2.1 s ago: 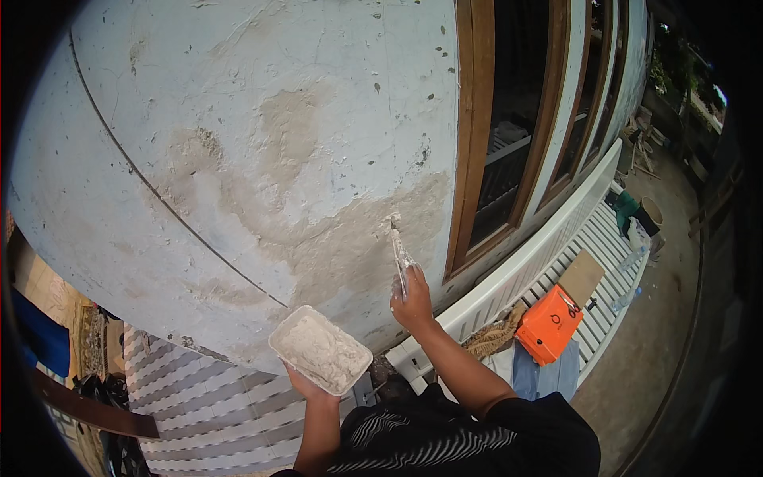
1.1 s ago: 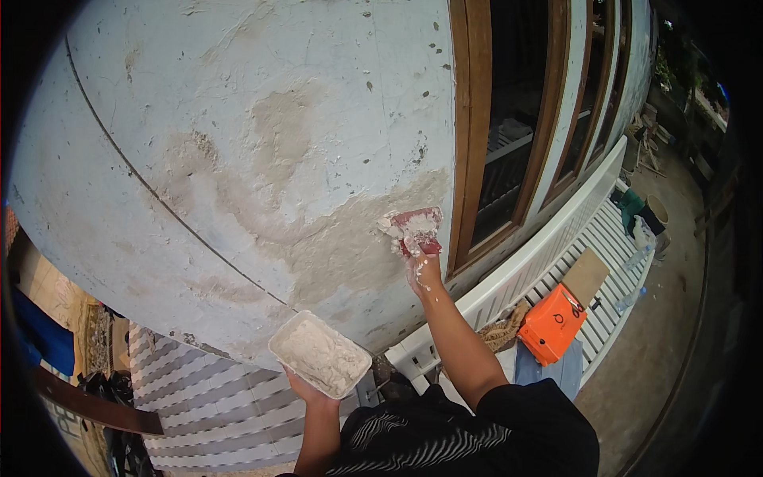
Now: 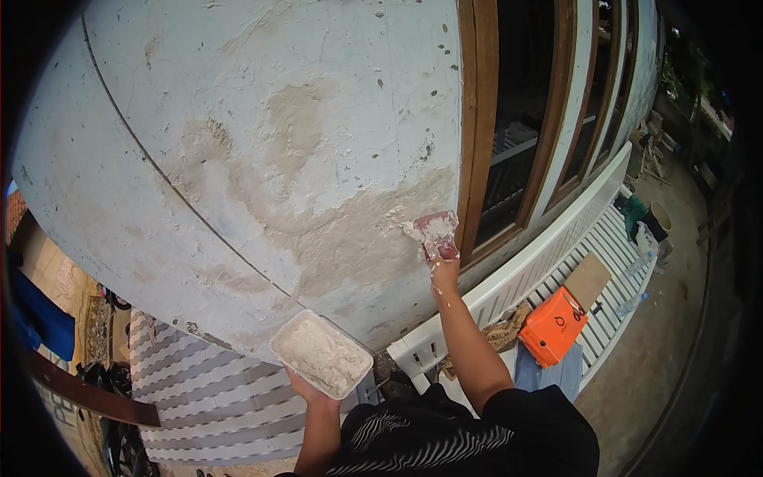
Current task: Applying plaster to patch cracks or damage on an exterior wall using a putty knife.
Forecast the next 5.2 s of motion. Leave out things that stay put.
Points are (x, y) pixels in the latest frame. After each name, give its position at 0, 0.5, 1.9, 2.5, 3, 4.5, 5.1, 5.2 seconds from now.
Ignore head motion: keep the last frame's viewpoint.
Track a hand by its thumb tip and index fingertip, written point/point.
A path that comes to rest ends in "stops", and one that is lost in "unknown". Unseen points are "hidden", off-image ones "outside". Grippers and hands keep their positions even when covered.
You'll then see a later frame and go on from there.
white plastic tub of plaster: (322, 354) (318, 353) (320, 347) (319, 346) (320, 344) (314, 350) (307, 365) (302, 371)
red putty knife: (435, 235) (394, 240) (375, 259) (399, 233) (385, 241) (406, 236) (377, 247) (375, 259)
left hand: (287, 356)/(303, 332) (284, 355)/(301, 331) (286, 344)/(304, 323) (286, 344)/(305, 322) (286, 341)/(303, 320) (283, 348)/(299, 327) (273, 367)/(289, 343) (268, 373)/(284, 350)
right hand: (426, 246)/(429, 238) (390, 262)/(399, 244) (380, 281)/(383, 265) (401, 262)/(403, 247) (383, 269)/(387, 256) (395, 265)/(399, 250) (378, 271)/(384, 256) (378, 280)/(383, 264)

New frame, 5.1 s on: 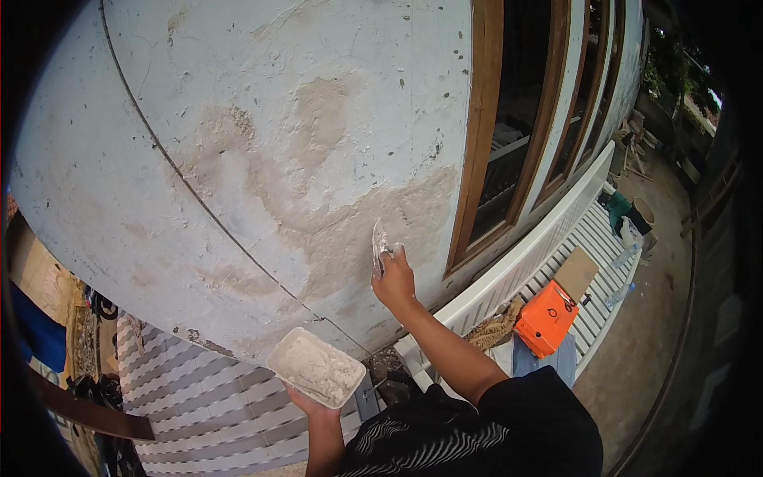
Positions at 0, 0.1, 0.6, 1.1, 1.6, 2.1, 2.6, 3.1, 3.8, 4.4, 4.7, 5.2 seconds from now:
white plastic tub of plaster: (316, 367) (311, 374) (313, 397) (308, 419) (302, 421) (295, 424) (279, 422) (283, 420) (301, 416) (301, 407) (306, 407) (314, 407)
red putty knife: (379, 246) (378, 257) (383, 309) (372, 387) (362, 406) (357, 413) (344, 411) (342, 413) (355, 390) (353, 410) (352, 412) (377, 357)
left hand: (281, 372)/(295, 346) (277, 379)/(290, 354) (272, 406)/(286, 376) (272, 439)/(276, 402) unknown
right hand: (381, 269)/(386, 254) (382, 277)/(385, 262) (380, 326)/(377, 313) (381, 389)/(373, 379) (372, 413)/(365, 408) (367, 420)/(361, 409) (352, 421)/(344, 403) (348, 417)/(341, 401) (363, 393)/(353, 381) (356, 410)/(350, 399) (355, 411)/(348, 401) (388, 368)/(378, 355)

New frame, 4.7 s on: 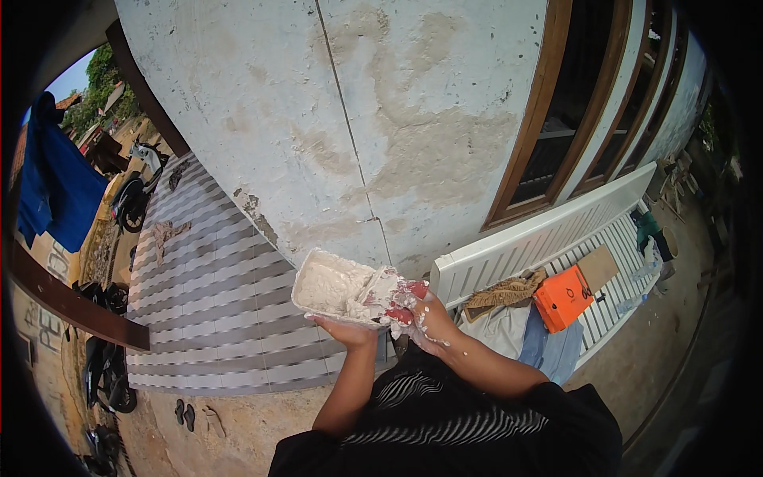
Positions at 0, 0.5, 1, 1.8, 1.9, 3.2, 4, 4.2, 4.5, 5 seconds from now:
white plastic tub of plaster: (348, 288) (355, 289) (344, 290) (345, 294) (348, 292) (348, 298) (346, 302) (346, 303) (348, 294) (337, 309)
red putty knife: (393, 298) (431, 246) (485, 182) (490, 166) (491, 163) (478, 151) (463, 145) (462, 148) (451, 166) (463, 147)
right hand: (398, 295)/(391, 287) (440, 256)/(432, 246) (487, 180)/(482, 173) (490, 160)/(482, 156) (486, 157)/(480, 153) (480, 146)/(473, 140) (466, 165)/(473, 154) (459, 169)/(463, 162) (451, 179)/(450, 173) (446, 162)/(459, 154)

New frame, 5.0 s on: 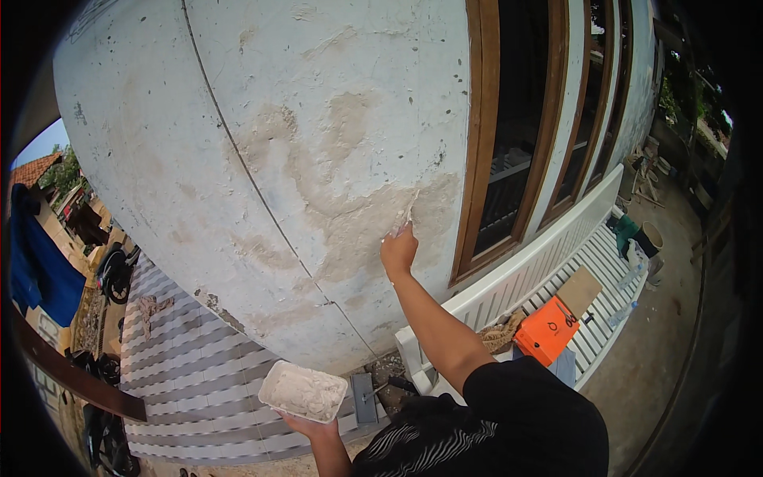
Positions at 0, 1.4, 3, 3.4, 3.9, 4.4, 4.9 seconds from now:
red putty knife: (404, 216) (396, 222) (430, 220) (390, 258) (392, 248) (374, 263) (381, 255)
right hand: (389, 235)/(402, 223) (396, 247)/(397, 239) (412, 245)/(422, 234) (390, 278)/(395, 265) (396, 269)/(398, 259) (383, 277)/(386, 266) (392, 270)/(392, 258)

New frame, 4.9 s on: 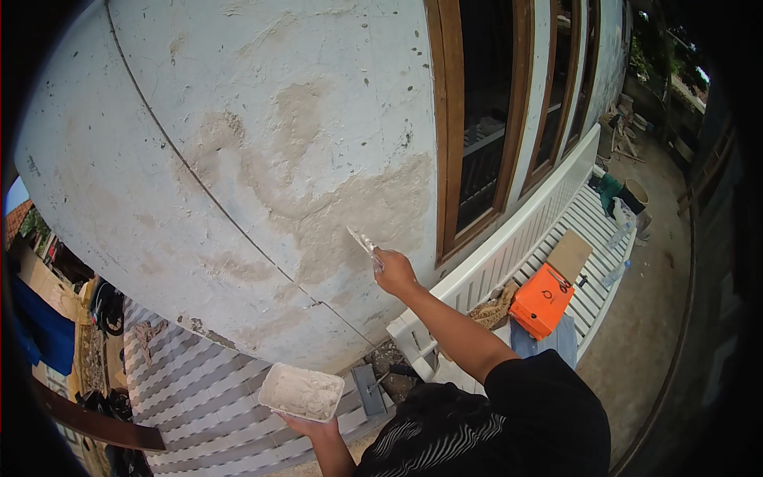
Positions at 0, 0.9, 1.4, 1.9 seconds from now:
white plastic tub of plaster: (302, 392) (298, 398) (296, 409) (297, 418)
red putty knife: (365, 247) (351, 272) (372, 257) (421, 222)
left hand: (273, 406)/(279, 379) (271, 414)/(276, 386) (272, 422)/(274, 396) (274, 435)/(274, 408)
right hand: (379, 261)/(378, 249) (362, 286)/(362, 273) (366, 276)/(372, 266) (408, 241)/(411, 230)

